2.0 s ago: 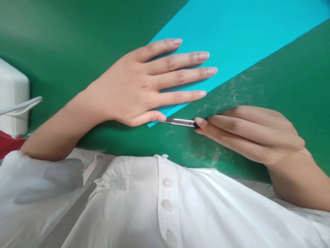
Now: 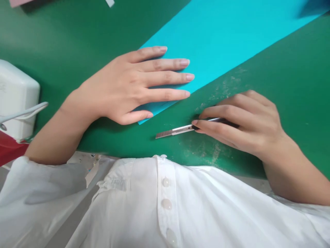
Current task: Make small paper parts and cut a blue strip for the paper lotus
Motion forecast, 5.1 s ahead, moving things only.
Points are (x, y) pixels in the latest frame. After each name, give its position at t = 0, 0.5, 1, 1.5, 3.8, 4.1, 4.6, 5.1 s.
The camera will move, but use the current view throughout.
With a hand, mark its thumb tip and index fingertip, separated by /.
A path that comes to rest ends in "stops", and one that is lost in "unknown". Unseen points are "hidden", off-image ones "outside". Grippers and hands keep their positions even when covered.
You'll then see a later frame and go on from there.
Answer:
blue paper sheet: (219, 43) (211, 41) (185, 56) (177, 52) (180, 48) stops
silver and black utility knife: (196, 127) (289, 121) outside outside stops
thin blue paper strip: hidden hidden hidden hidden (242, 91) (247, 92) (250, 97) (248, 99)
left hand: (156, 112)/(189, 96) (139, 121)/(161, 98) (125, 98)/(146, 91) (123, 91)/(132, 81) (175, 33)/(163, 58) (175, 41)/(164, 60) (175, 42)/(164, 61) (173, 49)/(164, 64)
right hand: (197, 125)/(198, 123) (291, 115)/(262, 114) outside (249, 90)/(273, 69) unknown

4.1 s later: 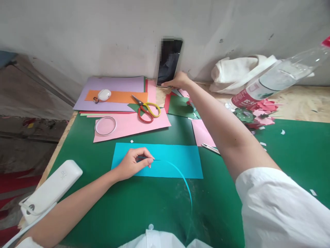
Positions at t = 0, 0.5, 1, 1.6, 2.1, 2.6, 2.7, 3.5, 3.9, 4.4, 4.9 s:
thin blue paper strip: (186, 182) (188, 184) (189, 185) (188, 184) (189, 185) (189, 186) (189, 186) (192, 189) (190, 210) (176, 186) (192, 198)
red and pale blue paper lotus: (191, 105) (191, 105) (191, 105) (191, 105) (191, 105) (191, 105) (196, 100) (153, 131) (155, 134) stops
left hand: (155, 159)/(151, 162) (155, 159)/(151, 162) (154, 160)/(151, 163) (154, 160)/(151, 163) (154, 161)/(151, 163) (155, 160)/(150, 163) (155, 159)/(150, 162) (155, 162)/(152, 163) (158, 171)/(154, 170) (157, 186)/(162, 175) (158, 179)/(155, 176)
right hand: (162, 85)/(171, 84) (162, 84)/(172, 83) (162, 85)/(171, 84) (164, 81)/(175, 85) (164, 82)/(171, 81) (186, 99)/(193, 91) (189, 106)/(195, 94) (152, 137)/(150, 121) (152, 181)/(160, 171) (165, 164)/(167, 174) (170, 165)/(165, 172)

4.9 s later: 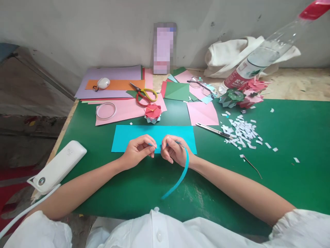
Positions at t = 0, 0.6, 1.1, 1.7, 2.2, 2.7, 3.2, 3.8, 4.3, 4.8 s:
thin blue paper strip: (187, 163) (174, 136) (168, 133) (145, 138) (146, 136) (150, 139) (149, 157) (139, 156) (141, 150) (145, 143)
left hand: (156, 149)/(154, 150) (152, 142)/(153, 147) (154, 144)/(153, 148) (156, 144)/(151, 148) (153, 146)/(154, 152) (146, 141)/(149, 133) (145, 140)/(150, 140) (142, 129)/(142, 131) (157, 144)/(147, 144) (156, 146)/(150, 144)
right hand: (167, 137)/(163, 147) (164, 137)/(160, 142) (164, 139)/(163, 140) (157, 148)/(159, 150) (154, 147)/(157, 146) (156, 149)/(158, 151) (154, 177)/(154, 177) (154, 175)/(153, 177) (155, 156)/(154, 157) (157, 150)/(156, 150)

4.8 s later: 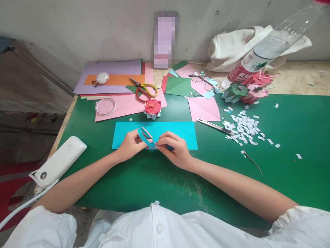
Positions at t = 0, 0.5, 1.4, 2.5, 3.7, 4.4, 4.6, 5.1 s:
thin blue paper strip: (144, 139) (148, 137) (164, 145) (152, 145) (142, 166) (154, 148) (156, 147) (157, 145)
left hand: (156, 142)/(150, 140) (157, 145)/(155, 141) (160, 162)/(159, 148) (159, 144)/(153, 151) (158, 145)/(156, 142) (157, 145)/(154, 144) (156, 145)/(152, 146) (158, 146)/(153, 148)
right hand: (157, 145)/(156, 146) (157, 142)/(157, 145) (175, 128)/(178, 131) (157, 148)/(154, 144) (157, 145)/(157, 145) (155, 150)/(156, 148) (156, 149)/(157, 148) (158, 148)/(158, 144)

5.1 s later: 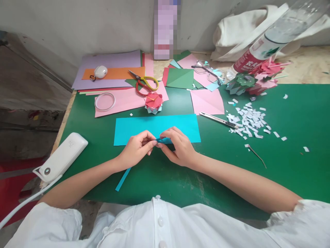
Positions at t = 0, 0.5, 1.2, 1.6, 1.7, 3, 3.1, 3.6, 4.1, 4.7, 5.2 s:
thin blue paper strip: (158, 141) (145, 154) (158, 143) (156, 142) (156, 142) (142, 161) (143, 162) (149, 164) (142, 162) (133, 165) (135, 166)

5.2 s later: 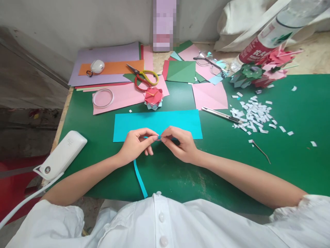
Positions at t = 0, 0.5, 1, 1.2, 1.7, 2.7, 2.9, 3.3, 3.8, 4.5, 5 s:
thin blue paper strip: (136, 164) (137, 165) (136, 159) (134, 156) (134, 149) (136, 153) stops
left hand: (160, 137)/(159, 137) (160, 137)/(157, 140) (159, 135)/(156, 135) (155, 133)/(154, 133) (151, 129)/(150, 130) (155, 132)/(153, 132) stops
right hand: (162, 137)/(163, 141) (158, 139)/(161, 143) (158, 137)/(165, 140) (156, 133)/(162, 137) (165, 51)/(160, 46) (173, 26)/outside (169, 16)/(177, 4) outside (162, 34)/outside (170, 4)/outside (171, 2)/outside

